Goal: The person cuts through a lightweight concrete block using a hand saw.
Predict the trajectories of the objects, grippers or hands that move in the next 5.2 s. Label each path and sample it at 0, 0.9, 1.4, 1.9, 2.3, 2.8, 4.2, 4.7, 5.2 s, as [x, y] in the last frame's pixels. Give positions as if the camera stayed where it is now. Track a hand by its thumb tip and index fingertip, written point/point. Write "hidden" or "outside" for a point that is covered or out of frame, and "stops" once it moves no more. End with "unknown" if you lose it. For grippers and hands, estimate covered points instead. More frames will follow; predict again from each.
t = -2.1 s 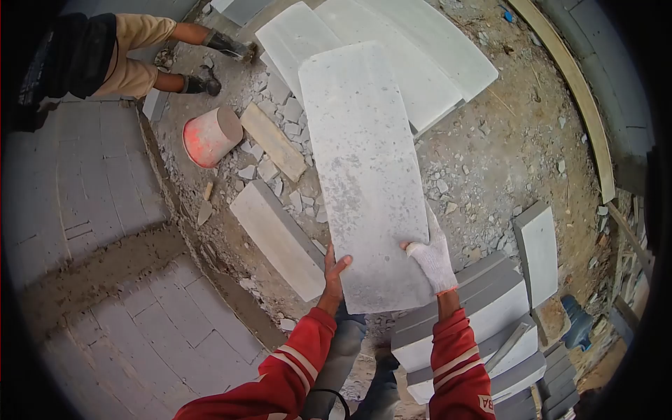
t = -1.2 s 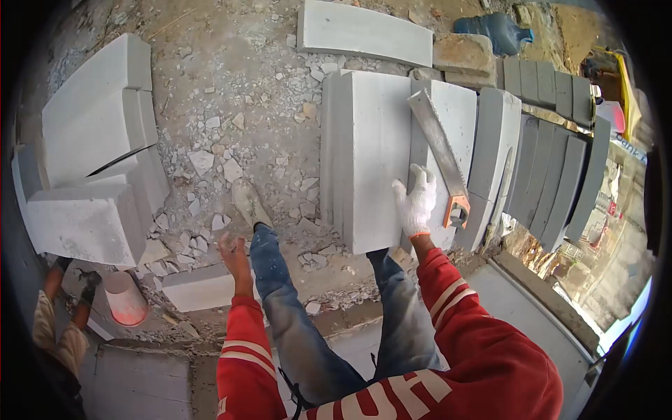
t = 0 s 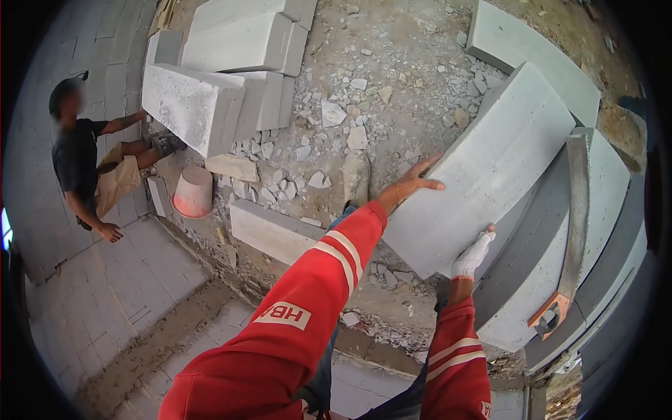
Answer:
smooth white concrete block: [483, 173] [303, 53] [301, 35] [189, 45] stops
pitted white concrete block: hidden [463, 205] [463, 205] [463, 205] [463, 205] [474, 174] [207, 33] [208, 37] [179, 41]
left hand: [444, 191]/[440, 155] [283, 71]/[288, 83] [312, 110]/[294, 113] [325, 176]/[321, 169] [417, 249]/[414, 262] [378, 208]/[385, 212] [190, 57]/[211, 59] [190, 94]/[176, 96] [190, 94]/[177, 97]
right hand: [491, 232]/[485, 223] [311, 12]/outside [377, 9]/[385, 22] [280, 65]/[306, 64] [457, 262]/[480, 261] [432, 255]/[446, 262] outside outside [228, 20]/[250, 30]

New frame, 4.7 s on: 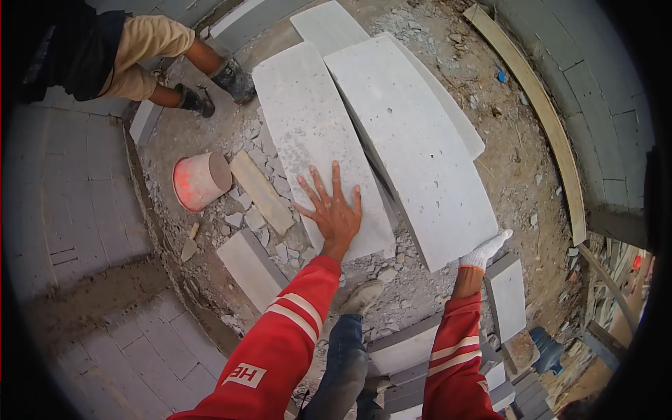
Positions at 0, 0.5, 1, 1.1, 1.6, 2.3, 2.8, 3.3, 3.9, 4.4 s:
pitted white concrete block: [412, 147] [370, 75] stops
rust-marked white concrete block: [404, 350] [404, 350] [404, 350] [404, 350] [421, 337] [435, 360] [363, 311] [326, 178] [316, 143] [316, 143]
left hand: [354, 187]/[334, 163] [351, 182]/[331, 160] [398, 334]/[400, 316] [397, 344]/[394, 326] [402, 351]/[396, 334] [428, 378]/[407, 357] [339, 358]/[340, 337] [278, 198]/[281, 190] [394, 324]/[397, 306] [424, 388]/[428, 373]
right hand: [508, 227]/[490, 207] [455, 202]/[441, 199] [381, 374]/[372, 372] [382, 376]/[371, 371] [384, 374]/[381, 366] [403, 417]/[397, 404] [411, 389]/[420, 374] [384, 267]/[400, 258] [428, 406]/[437, 410] outside

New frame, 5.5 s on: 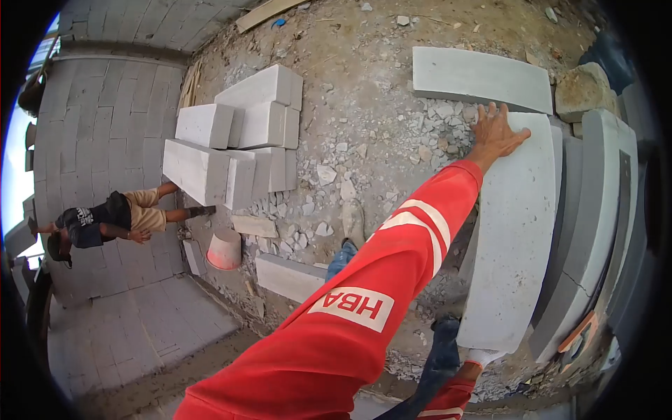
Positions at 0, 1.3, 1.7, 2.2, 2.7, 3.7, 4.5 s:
flecked white concrete block: [511, 231] [213, 127] [197, 123] stops
pale grey concrete block: hidden [520, 203] [520, 203] [520, 203] [511, 231] [201, 187] [184, 165]
left hand: [524, 136]/[496, 109] [195, 157]/[187, 159] [190, 158]/[184, 158] [493, 150]/[486, 114] [518, 143]/[495, 115] [163, 166]/[157, 173] [386, 152]/[378, 128]
right hand: [512, 343]/[506, 324] [249, 91]/[249, 99] [225, 126]/[244, 132] [495, 344]/[481, 334] [509, 338]/[505, 316] [246, 194]/[252, 192] [477, 309]/[460, 313]

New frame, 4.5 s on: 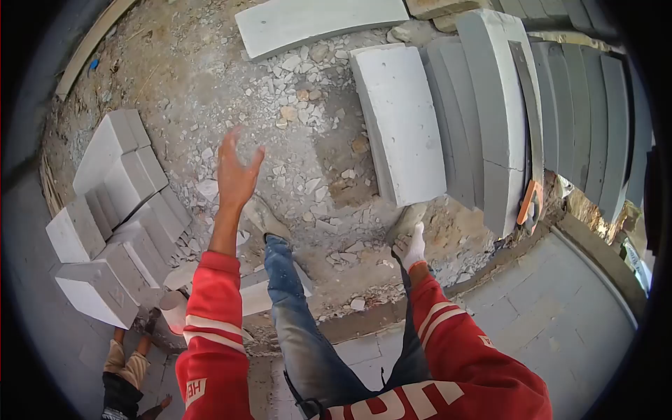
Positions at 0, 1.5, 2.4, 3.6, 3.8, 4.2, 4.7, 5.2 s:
chipped white concrete block with holes: [402, 121] [123, 327] [82, 311] stops
off-white concrete block: hidden [389, 124] [389, 124] [387, 151] [343, 242] [81, 303] [56, 242] [80, 220]
left hand: [256, 149]/[234, 128] [87, 326]/[93, 328] [98, 280]/[87, 269] [366, 158]/[379, 161] [310, 244]/[345, 233] [110, 358]/[121, 343] [66, 279]/[75, 261] [140, 263]/[131, 222]
right hand: [419, 222]/[406, 231] [202, 298]/[202, 280] [290, 249]/[293, 247] [438, 167]/[427, 166] [428, 221]/[419, 219] [75, 357]/[85, 318] [35, 212]/[42, 198] [63, 178]/[69, 180]

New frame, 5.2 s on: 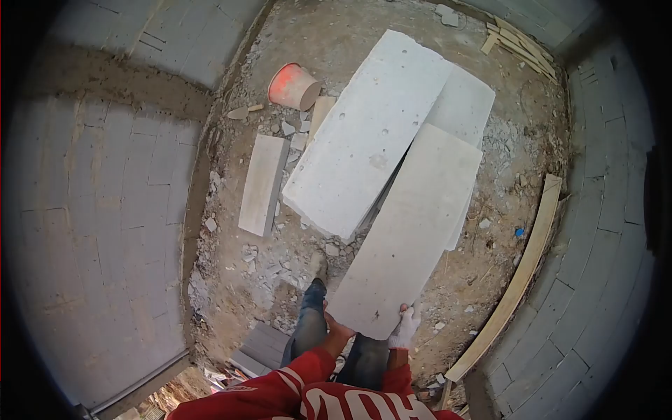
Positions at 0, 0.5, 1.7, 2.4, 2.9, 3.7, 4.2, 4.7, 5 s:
off-white concrete block: [410, 231] [432, 172] hidden hidden hidden [507, 88] [507, 88] hidden hidden
beige-stained concrete block: [262, 184] [262, 184] [262, 184] [241, 207] [280, 212] [455, 231] [430, 178] [442, 178] [439, 186]
left hand: [320, 299]/[347, 291] [357, 243]/[372, 228] [241, 240]/[254, 245] [209, 258]/[220, 259] unknown
right hand: [405, 307]/[410, 293] [435, 224]/[445, 215] [273, 178]/[280, 166] [262, 158]/[280, 154] unknown

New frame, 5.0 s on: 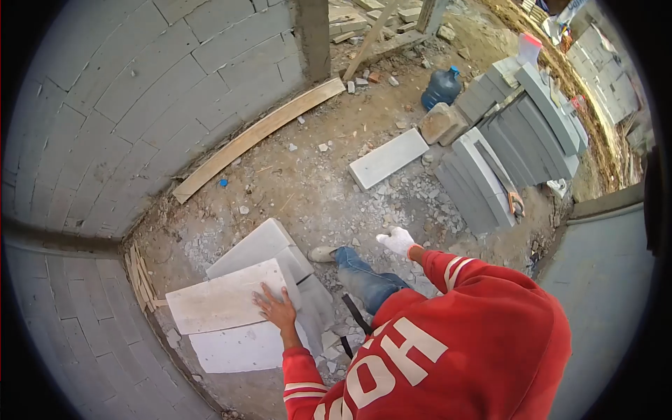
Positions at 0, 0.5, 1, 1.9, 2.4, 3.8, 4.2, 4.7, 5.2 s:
hand saw with orange handle: [499, 178] [499, 178] [499, 178] [499, 178] [499, 178] [500, 173] [479, 160] [415, 181] [432, 189]
machete with wooden handle: hidden hidden hidden hidden hidden [492, 179] [481, 179] [405, 207] [343, 224]
left hand: [283, 290]/[262, 284] [373, 367]/[370, 365] [382, 317]/[377, 315] [461, 280]/[456, 282] [477, 211]/[470, 209] [476, 254]/[468, 253] [474, 217]/[469, 219] [412, 206]/[413, 211] [356, 226]/[341, 227]
right hand: [377, 239]/[386, 239] [459, 322]/[463, 324] [505, 280]/[507, 278] [519, 204]/[518, 205] [519, 213]/[519, 216] [509, 211]/[516, 193] [498, 207]/[498, 188] [424, 206]/[426, 198] [450, 216]/[452, 211]

